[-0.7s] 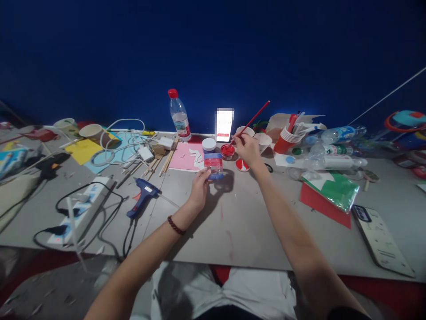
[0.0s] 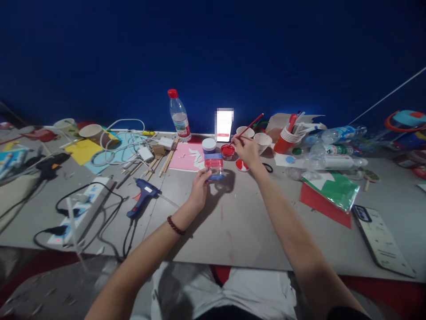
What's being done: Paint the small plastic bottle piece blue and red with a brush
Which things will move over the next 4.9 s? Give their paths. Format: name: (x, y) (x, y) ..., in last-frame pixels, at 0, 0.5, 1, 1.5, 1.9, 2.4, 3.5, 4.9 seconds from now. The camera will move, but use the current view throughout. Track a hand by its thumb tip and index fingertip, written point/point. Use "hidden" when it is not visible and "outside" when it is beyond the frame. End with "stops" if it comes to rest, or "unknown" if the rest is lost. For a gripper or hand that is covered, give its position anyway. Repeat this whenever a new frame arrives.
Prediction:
plastic bottle piece painted blue and red: (214, 167) (212, 165) (224, 172) (232, 177) (229, 182) (225, 178) stops
long red paintbrush: (244, 132) (264, 130) (252, 187) (256, 187) (252, 186) (266, 188) (283, 188) (284, 189)
left hand: (212, 170)/(212, 170) (209, 168)/(210, 169) (219, 174)/(220, 175) (228, 194)/(223, 170) (227, 199)/(224, 166) (223, 194)/(218, 164) (220, 191)/(215, 162) (224, 191)/(216, 163)
right hand: (234, 136)/(231, 140) (254, 128)/(248, 130) (229, 193)/(244, 175) (237, 194)/(247, 177) (236, 201)/(242, 179) (247, 186)/(251, 172) (267, 176)/(258, 173) (269, 179)/(257, 182)

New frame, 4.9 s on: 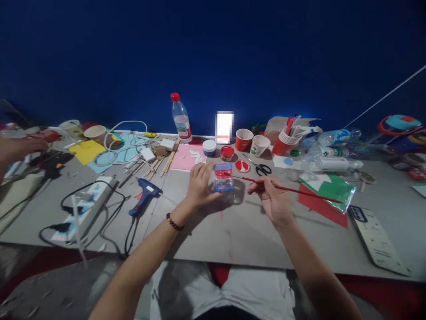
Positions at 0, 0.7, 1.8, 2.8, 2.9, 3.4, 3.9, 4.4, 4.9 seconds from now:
long red paintbrush: (281, 188) (282, 190) (284, 198) (287, 197) (289, 197) (288, 196) (294, 195) (282, 197) (296, 189)
right hand: (267, 179)/(255, 181) (259, 183)/(250, 186) (253, 188)/(245, 188) (255, 185)/(248, 187) (258, 184)/(250, 186) (259, 185)/(252, 186) (261, 183)/(253, 185) (253, 187)/(246, 189) (269, 179)/(260, 183)

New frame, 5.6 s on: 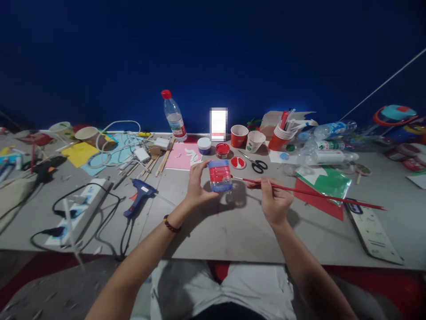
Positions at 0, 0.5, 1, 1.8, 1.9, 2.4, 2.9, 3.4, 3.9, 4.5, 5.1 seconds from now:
long red paintbrush: (298, 191) (295, 194) (295, 185) (289, 182) (290, 182) (283, 181) (280, 182) (287, 183) (285, 188) (287, 202) (288, 199)
left hand: (222, 189)/(209, 161) (226, 188)/(212, 163) (221, 189)/(207, 160) (218, 189)/(206, 159) (216, 188)/(205, 158) (218, 189)/(209, 159) (219, 189)/(213, 163) (216, 186)/(215, 165) (214, 183)/(215, 167) (212, 177)/(216, 170) (211, 177)/(215, 169)
right hand: (264, 178)/(255, 181) (259, 181)/(249, 184) (267, 175)/(257, 179) (267, 174)/(258, 178) (269, 174)/(260, 177) (265, 173)/(254, 178) (266, 174)/(255, 178) (271, 173)/(260, 177) (263, 176)/(255, 179) (256, 185)/(250, 183) (257, 184)/(251, 184)

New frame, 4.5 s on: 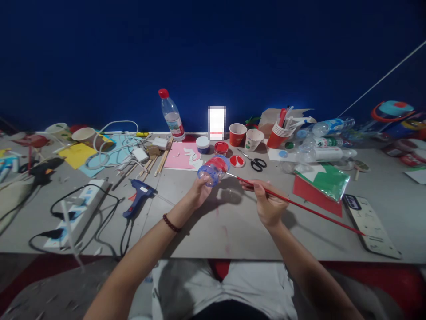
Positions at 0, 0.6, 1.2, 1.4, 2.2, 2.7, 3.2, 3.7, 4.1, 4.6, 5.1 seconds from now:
long red paintbrush: (285, 199) (286, 196) (281, 192) stops
right hand: (254, 183)/(249, 182) (256, 182)/(249, 182) (258, 179)/(250, 180) stops

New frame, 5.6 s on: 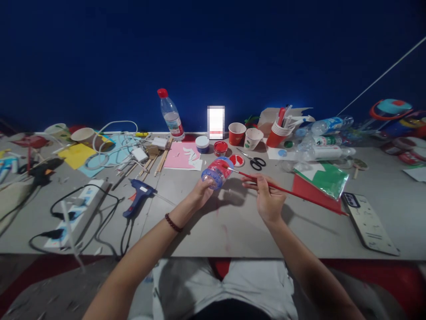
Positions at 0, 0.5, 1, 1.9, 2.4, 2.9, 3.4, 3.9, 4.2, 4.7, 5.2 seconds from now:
plastic bottle piece painted blue and red: (217, 172) (215, 171) (215, 171) (220, 176) (220, 175) (217, 171) (213, 169) (219, 174) (222, 176) (222, 179) (225, 180)
long red paintbrush: (280, 188) (284, 189) (285, 188) (285, 188) (289, 189) (287, 185) (283, 183) (298, 186) (306, 192) (310, 196) (312, 197)
left hand: (214, 178)/(218, 170) (213, 179)/(215, 168) (212, 178)/(215, 167) (218, 188)/(219, 171) (219, 187)/(220, 171) (215, 183)/(217, 169) (211, 181)/(213, 167) (216, 186)/(217, 166) (221, 189)/(218, 166) (220, 193)/(217, 164) (221, 195)/(219, 165)
right hand: (260, 177)/(251, 177) (264, 176)/(253, 178) (266, 175)/(254, 177) (265, 176)/(254, 177) (268, 176)/(257, 178) (269, 175)/(258, 178) (266, 173)/(256, 177) (267, 174)/(256, 179) (265, 177)/(254, 181) stops

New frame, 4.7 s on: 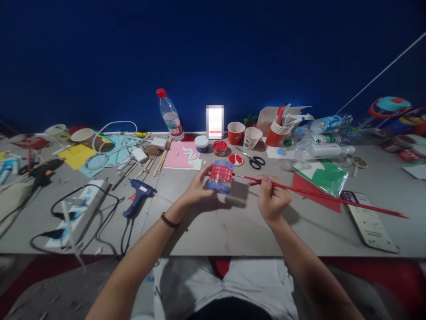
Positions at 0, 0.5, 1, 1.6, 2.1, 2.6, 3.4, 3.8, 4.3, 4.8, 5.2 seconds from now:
long red paintbrush: (308, 194) (310, 195) (292, 187) (293, 189) (302, 183) (300, 180) (300, 183) (304, 184) (299, 185) (288, 188) (296, 188)
left hand: (219, 193)/(215, 164) (220, 194)/(218, 164) (224, 195)/(223, 168) (225, 194)/(219, 166) (220, 191)/(214, 162) (214, 188)/(210, 161) (217, 187)/(216, 164) (220, 190)/(213, 162) (221, 190)/(217, 162) (222, 194)/(220, 165) (219, 189)/(214, 162)
right hand: (266, 177)/(253, 181) (265, 178)/(251, 182) (256, 178)/(247, 181) (255, 177)/(246, 181) (267, 173)/(256, 177) (269, 169)/(258, 174) (263, 173)/(253, 179) (265, 172)/(254, 178) (262, 174)/(251, 179) (252, 179)/(243, 182) (258, 176)/(249, 180)

